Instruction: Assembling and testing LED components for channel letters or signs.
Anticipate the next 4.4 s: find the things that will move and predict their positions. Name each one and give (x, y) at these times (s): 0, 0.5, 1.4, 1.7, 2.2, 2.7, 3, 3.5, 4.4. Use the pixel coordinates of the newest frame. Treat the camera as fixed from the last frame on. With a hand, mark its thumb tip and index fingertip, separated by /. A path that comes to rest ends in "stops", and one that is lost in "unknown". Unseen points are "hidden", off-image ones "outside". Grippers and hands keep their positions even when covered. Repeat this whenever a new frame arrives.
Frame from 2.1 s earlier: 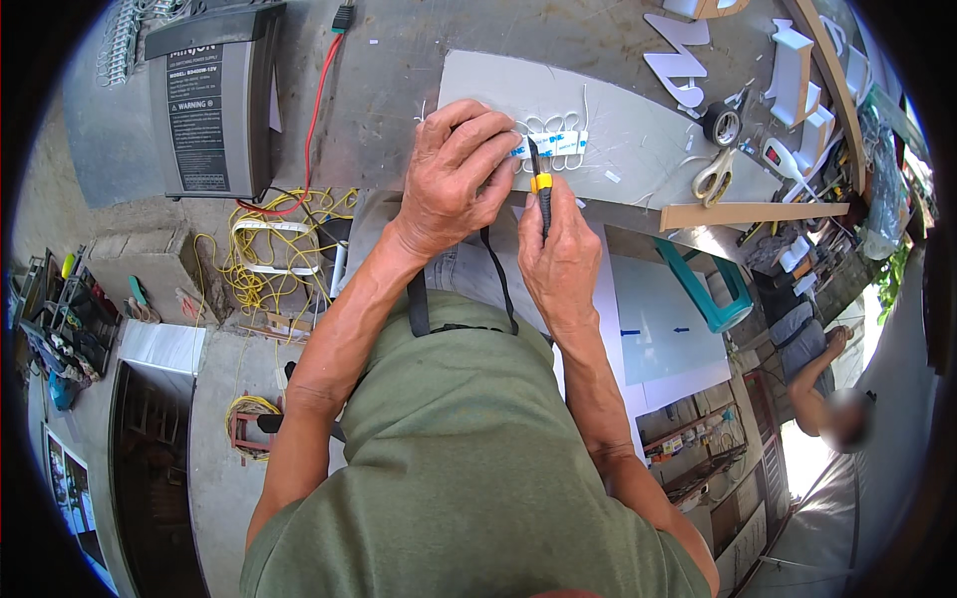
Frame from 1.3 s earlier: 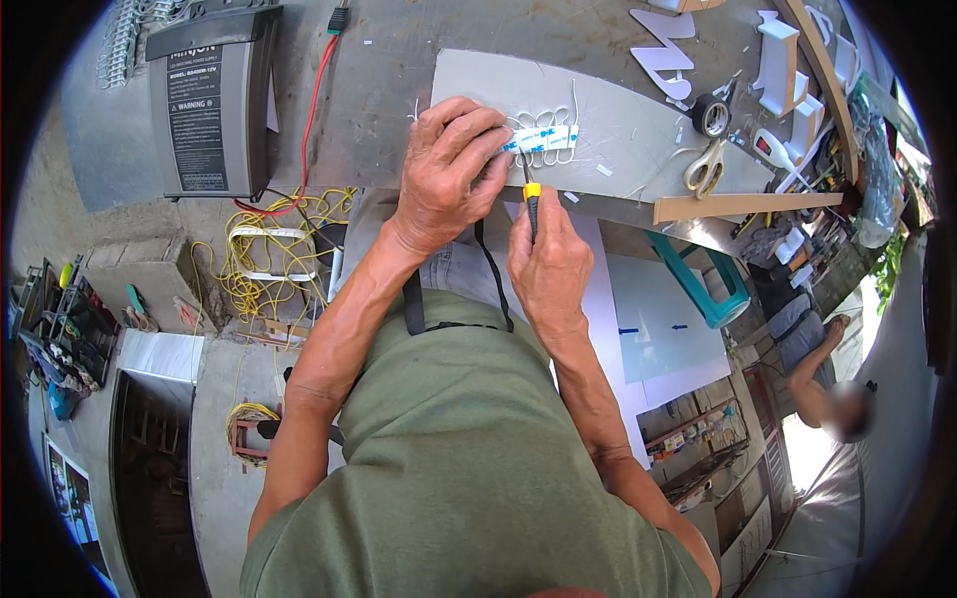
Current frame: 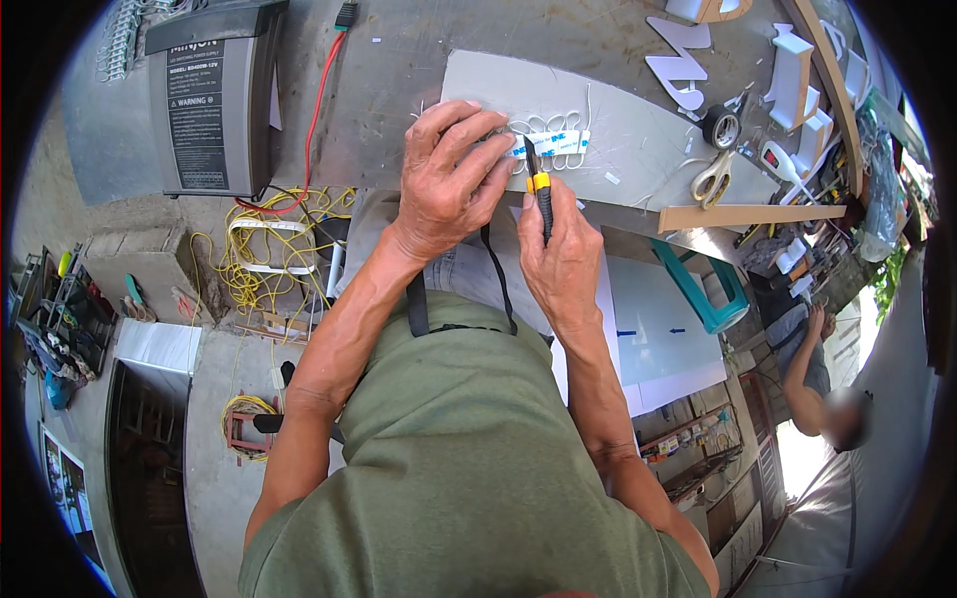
yellow and black utility knife: (540, 185) (540, 185) (535, 188) (535, 191) (538, 197) (552, 203) (541, 188) stops
right hand: (526, 203)/(545, 177) (526, 202)/(546, 175) (523, 206)/(548, 178) (523, 207)/(547, 181) (528, 218)/(545, 195) (541, 221)/(557, 197) (530, 207)/(546, 181) (527, 204)/(543, 176) (525, 203)/(543, 173)

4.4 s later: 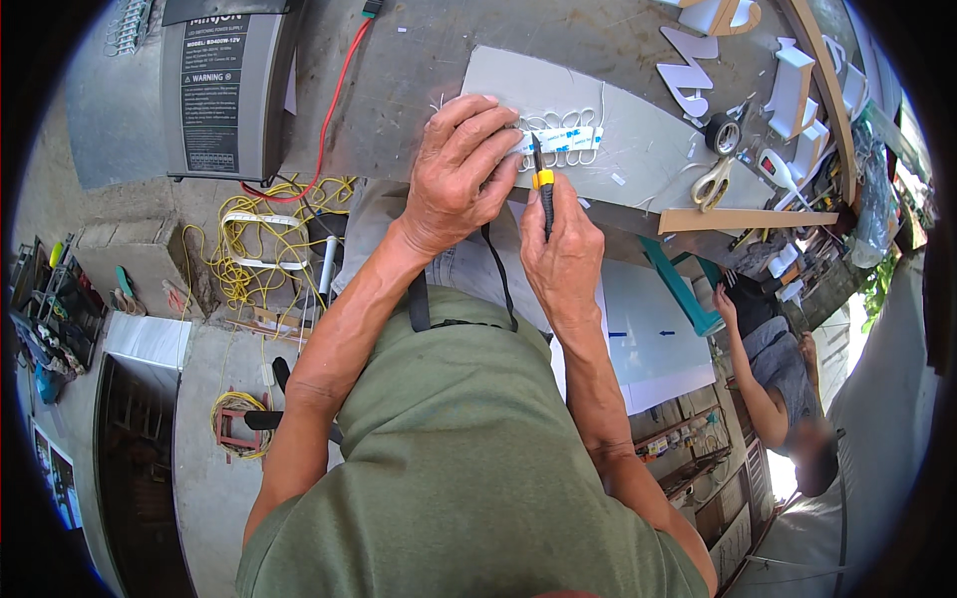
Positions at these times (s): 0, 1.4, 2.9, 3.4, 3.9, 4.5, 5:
yellow and black utility knife: (544, 182) (543, 180) (540, 189) (547, 212) (538, 184) (533, 180) (533, 193)
right hand: (532, 200)/(551, 171) (529, 199)/(549, 172) (528, 207)/(549, 184) (534, 230)/(551, 207) (525, 200)/(542, 176) (520, 199)/(544, 169) (523, 210)/(546, 183)

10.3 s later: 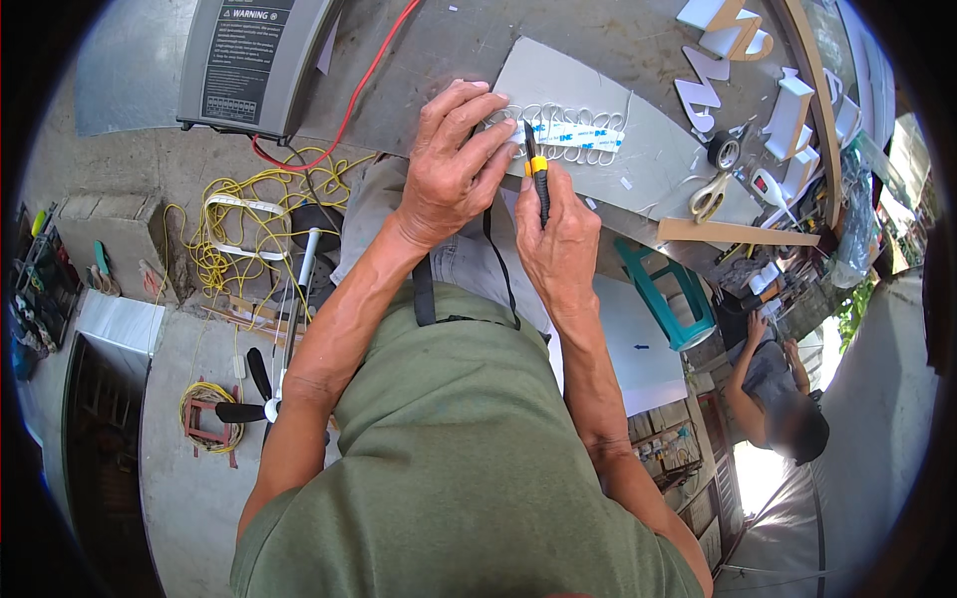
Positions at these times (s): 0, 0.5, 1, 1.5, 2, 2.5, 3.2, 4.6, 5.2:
yellow and black utility knife: (538, 170) (535, 172) (536, 181) (538, 191) (540, 175) (535, 174) (534, 176) (533, 185) (542, 185)
right hand: (525, 188)/(540, 172) (523, 190)/(545, 165) (523, 198)/(544, 174) (527, 209)/(545, 186) (527, 193)/(544, 168) (522, 192)/(538, 170) (521, 194)/(539, 168) (521, 203)/(540, 182) (529, 202)/(545, 179)

